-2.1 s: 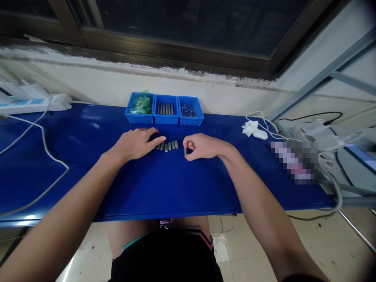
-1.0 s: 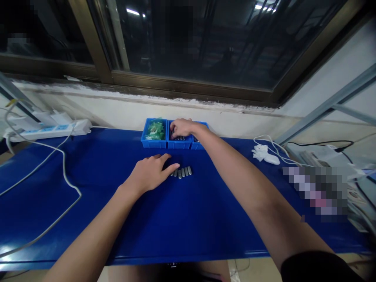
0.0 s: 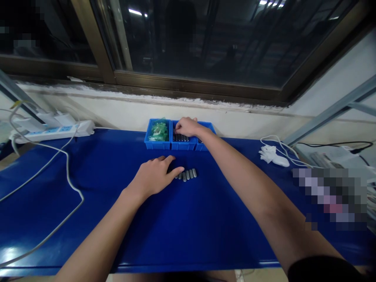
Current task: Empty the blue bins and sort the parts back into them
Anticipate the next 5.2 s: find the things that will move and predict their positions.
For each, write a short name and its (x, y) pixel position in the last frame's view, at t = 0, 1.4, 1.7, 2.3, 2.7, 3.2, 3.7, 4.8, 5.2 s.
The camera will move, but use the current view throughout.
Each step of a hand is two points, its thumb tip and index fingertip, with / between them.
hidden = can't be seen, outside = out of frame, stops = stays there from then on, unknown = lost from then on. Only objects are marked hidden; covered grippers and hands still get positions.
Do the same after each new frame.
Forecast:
small metal cylinder: (194, 173) (194, 173) (194, 173) (194, 172) (195, 172) (190, 132) (180, 131) hidden hidden
left hand: (182, 167)/(174, 160) (182, 167)/(174, 160) (184, 187)/(178, 160) (185, 180)/(181, 169) (183, 178)/(180, 171) stops
right hand: (176, 133)/(176, 134) (188, 127)/(184, 129) (196, 181)/(191, 165) (193, 178)/(191, 167) (194, 177)/(193, 169) (188, 136)/(186, 132) (180, 132)/(181, 133) (189, 181)/(185, 165) (190, 178)/(187, 168)

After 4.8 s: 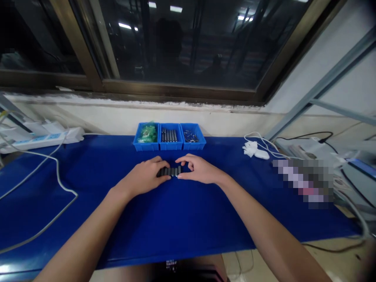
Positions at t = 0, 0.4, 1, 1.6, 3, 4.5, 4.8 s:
small metal cylinder: (179, 170) (180, 168) (176, 135) (168, 129) (165, 132) hidden hidden
right hand: (177, 177)/(173, 162) (178, 175)/(176, 166) (173, 139)/(174, 134) (168, 133)/(168, 128) (173, 131)/(164, 131) unknown

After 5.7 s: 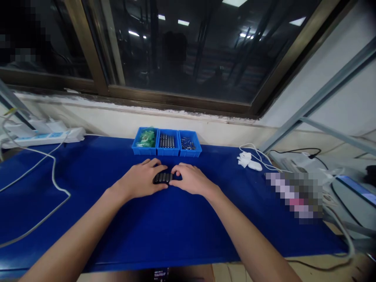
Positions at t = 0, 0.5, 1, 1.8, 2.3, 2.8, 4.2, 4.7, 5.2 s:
small metal cylinder: (171, 178) (172, 137) (173, 137) hidden hidden hidden hidden hidden hidden
left hand: (165, 183)/(167, 168) (170, 177)/(166, 160) (172, 178)/(170, 163) (169, 180)/(168, 165) (165, 180)/(165, 167) (164, 179)/(163, 166) (164, 181)/(164, 175) stops
right hand: (171, 183)/(172, 175) (172, 140)/(173, 137) (173, 138)/(174, 139) (172, 133)/(173, 133) outside unknown

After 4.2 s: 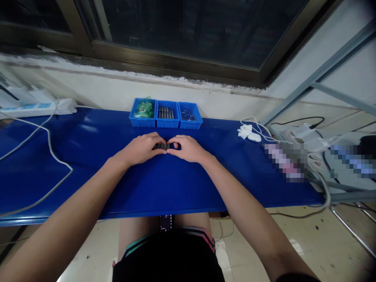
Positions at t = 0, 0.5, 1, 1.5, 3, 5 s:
small metal cylinder: (168, 146) (167, 145) (169, 143) (180, 117) (172, 109) hidden
right hand: (167, 151)/(167, 146) (167, 149)/(166, 146) (171, 144)/(166, 143) (177, 124)/(174, 117) (172, 111)/(173, 109) (174, 112)/(172, 110)

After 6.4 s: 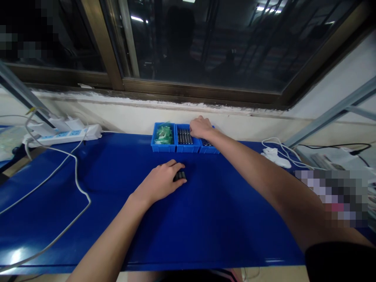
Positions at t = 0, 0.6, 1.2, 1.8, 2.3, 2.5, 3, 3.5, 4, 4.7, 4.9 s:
small metal cylinder: (183, 174) (183, 174) (185, 175) (187, 134) (183, 135) (180, 137) hidden hidden hidden hidden hidden
small metal cylinder: (180, 175) (180, 175) (180, 175) (180, 175) (180, 175) (180, 175) (180, 175) (182, 177) (186, 136) stops
left hand: (184, 179)/(185, 167) (182, 179)/(182, 167) (179, 179)/(179, 175) (180, 179)/(180, 176) (181, 179)/(180, 176) (181, 179)/(180, 176) (179, 181)/(179, 173) (179, 181)/(177, 176) (175, 179)/(176, 177) (178, 177)/(180, 171) (177, 176)/(180, 171)
right hand: (195, 133)/(193, 132) (187, 126)/(189, 126) (183, 181)/(184, 177) (187, 138)/(186, 135) (185, 135)/(184, 138) (183, 137)/(181, 140) (184, 125)/(181, 126) (184, 181)/(180, 177) (185, 137)/(188, 135) (190, 136)/(188, 142) (189, 136)/(188, 141)

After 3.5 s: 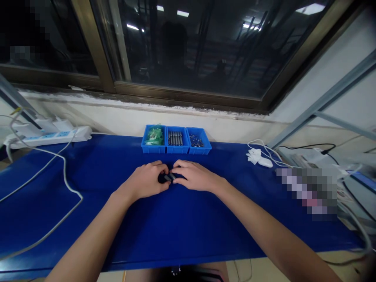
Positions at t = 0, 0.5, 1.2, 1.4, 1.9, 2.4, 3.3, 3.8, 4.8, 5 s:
blue bin of green bags: (154, 139) (154, 139) (154, 139) (154, 139) (154, 139) (154, 139) (154, 139) (154, 139) (154, 142) (149, 147)
blue bin of screws: (199, 141) (199, 141) (199, 141) (199, 141) (199, 141) (199, 141) (199, 141) (199, 141) (204, 147) (208, 151)
small metal cylinder: (172, 177) (176, 137) (175, 137) (175, 136) hidden hidden hidden hidden hidden hidden
small metal cylinder: (167, 178) (163, 177) (165, 174) (164, 174) (163, 175) (175, 162) (176, 136) (176, 136) hidden hidden
left hand: (168, 181)/(167, 176) (165, 179)/(165, 177) (167, 177)/(169, 172) (166, 176)/(169, 171) (160, 179)/(168, 173) (177, 162)/(170, 156) (164, 150)/(164, 152) (166, 150)/(165, 154) (148, 144)/(146, 148) (132, 140)/(131, 143)
right hand: (173, 181)/(169, 177) (174, 139)/(178, 137) (181, 138)/(179, 143) (180, 138)/(178, 143) (180, 135)/(178, 139) (176, 172)/(177, 162) (176, 139)/(175, 135) (177, 138)/(177, 140) (213, 144)/(214, 154) (218, 145)/(222, 151)

